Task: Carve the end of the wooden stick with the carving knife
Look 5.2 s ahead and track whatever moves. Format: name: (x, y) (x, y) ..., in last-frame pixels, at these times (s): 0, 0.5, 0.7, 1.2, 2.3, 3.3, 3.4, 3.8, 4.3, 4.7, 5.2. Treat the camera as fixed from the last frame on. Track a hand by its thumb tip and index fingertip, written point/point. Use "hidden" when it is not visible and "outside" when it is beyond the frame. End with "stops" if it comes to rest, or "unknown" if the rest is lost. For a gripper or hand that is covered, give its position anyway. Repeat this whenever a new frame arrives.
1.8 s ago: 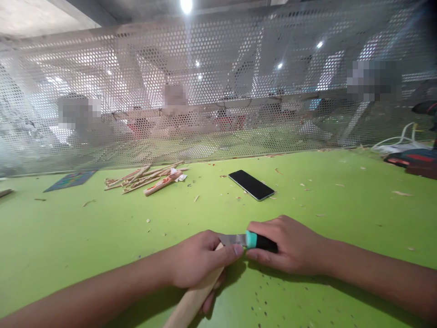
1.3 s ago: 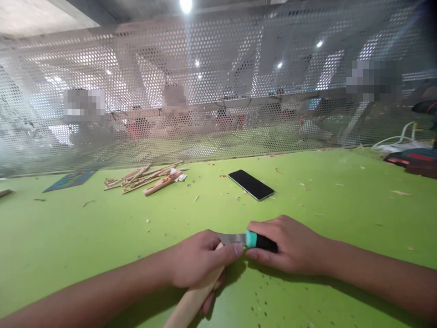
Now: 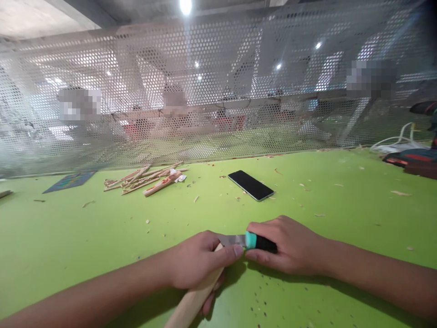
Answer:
flat pale wooden stick: (195, 295) (198, 294) (203, 294) (205, 289) (210, 286) (209, 289) stops
left hand: (246, 249)/(225, 273) (250, 255)/(229, 270) (245, 244)/(226, 271) (249, 252)/(229, 266) (244, 245)/(224, 267) (247, 244)/(227, 266) (245, 242)/(226, 266) (242, 238)/(228, 265) (250, 255)/(227, 268) (246, 245)/(224, 268) (241, 241)/(223, 267)
right hand: (245, 257)/(261, 250) (245, 261)/(263, 253) (242, 252)/(261, 248) (243, 249)/(262, 247) (242, 259)/(263, 256) (242, 261)/(262, 257) (241, 259)/(260, 256) (238, 247)/(260, 250) (245, 272)/(267, 262) (241, 262)/(261, 259) (238, 249)/(258, 252)

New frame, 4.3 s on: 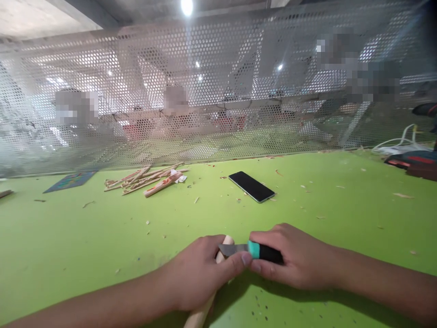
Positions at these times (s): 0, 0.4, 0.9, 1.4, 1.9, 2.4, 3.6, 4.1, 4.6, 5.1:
flat pale wooden stick: (208, 294) (209, 295) (207, 294) (204, 290) (203, 292) (200, 293) (204, 290) (196, 281) (193, 283) (193, 284)
carving knife with teal and black handle: (254, 250) (252, 247) (249, 240) (251, 247) (250, 248) (250, 247) (250, 240) (252, 250) stops
left hand: (251, 258)/(227, 271) (247, 248)/(225, 271) (242, 244)/(223, 271) (247, 270)/(232, 277) (249, 268)/(227, 279) (247, 262)/(223, 277) (242, 278)/(233, 269) (249, 264)/(232, 270) stops
right hand: (246, 275)/(268, 266) (242, 265)/(262, 263) (239, 252)/(259, 255) (242, 264)/(262, 260) (242, 264)/(263, 260) (242, 264)/(261, 259) (241, 254)/(260, 255) (245, 266)/(263, 261) stops

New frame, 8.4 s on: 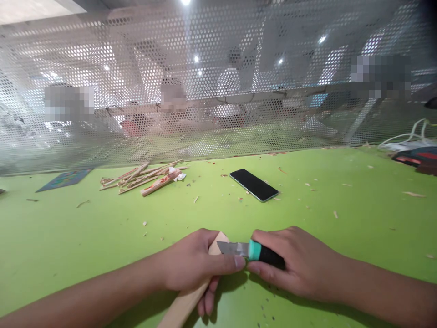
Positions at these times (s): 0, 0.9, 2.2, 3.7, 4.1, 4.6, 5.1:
flat pale wooden stick: (192, 291) (192, 292) (187, 299) (183, 300) stops

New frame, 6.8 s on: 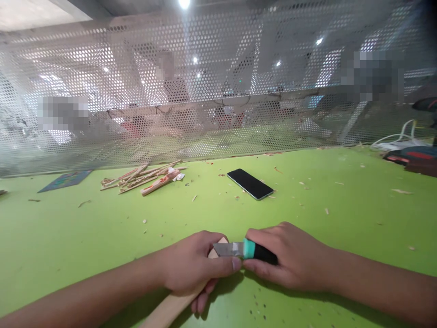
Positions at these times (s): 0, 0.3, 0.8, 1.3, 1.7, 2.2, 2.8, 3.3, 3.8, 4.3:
flat pale wooden stick: (184, 294) (184, 294) (180, 293) (174, 295) (174, 295) (168, 297) stops
carving knife with teal and black handle: (249, 250) (249, 250) (247, 240) (247, 240) (248, 247) stops
left hand: (249, 269)/(227, 270) (247, 263)/(224, 270) (244, 248)/(219, 282) (247, 263)/(224, 280) (249, 263)/(223, 272) (250, 275)/(219, 284) (247, 264)/(223, 276) (246, 262)/(224, 277) (247, 261)/(223, 277) (248, 262)/(227, 275)
right hand: (243, 267)/(258, 259) (244, 269)/(259, 261) (239, 254)/(255, 251) (239, 255)/(256, 253) (243, 264)/(260, 257) stops

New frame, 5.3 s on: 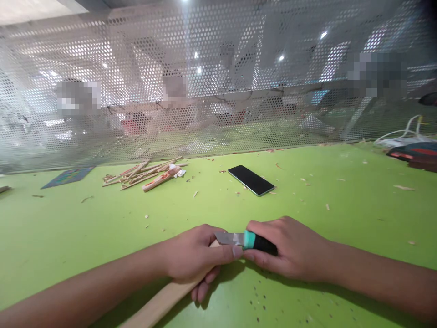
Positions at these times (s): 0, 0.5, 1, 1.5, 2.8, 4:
flat pale wooden stick: (173, 289) (173, 289) (173, 289) (187, 285) (188, 281) (206, 270)
carving knife with teal and black handle: (249, 240) (249, 240) (249, 239) (248, 231) (251, 221) (252, 228)
left hand: (248, 256)/(228, 268) (247, 256)/(229, 268) (249, 258)/(227, 269) (245, 254)/(225, 265) (239, 236)/(226, 242) (240, 245)/(236, 242)
right hand: (242, 256)/(260, 249) (243, 256)/(261, 250) (243, 256)/(262, 251) (240, 244)/(258, 244) (241, 231)/(260, 237) (242, 239)/(263, 245)

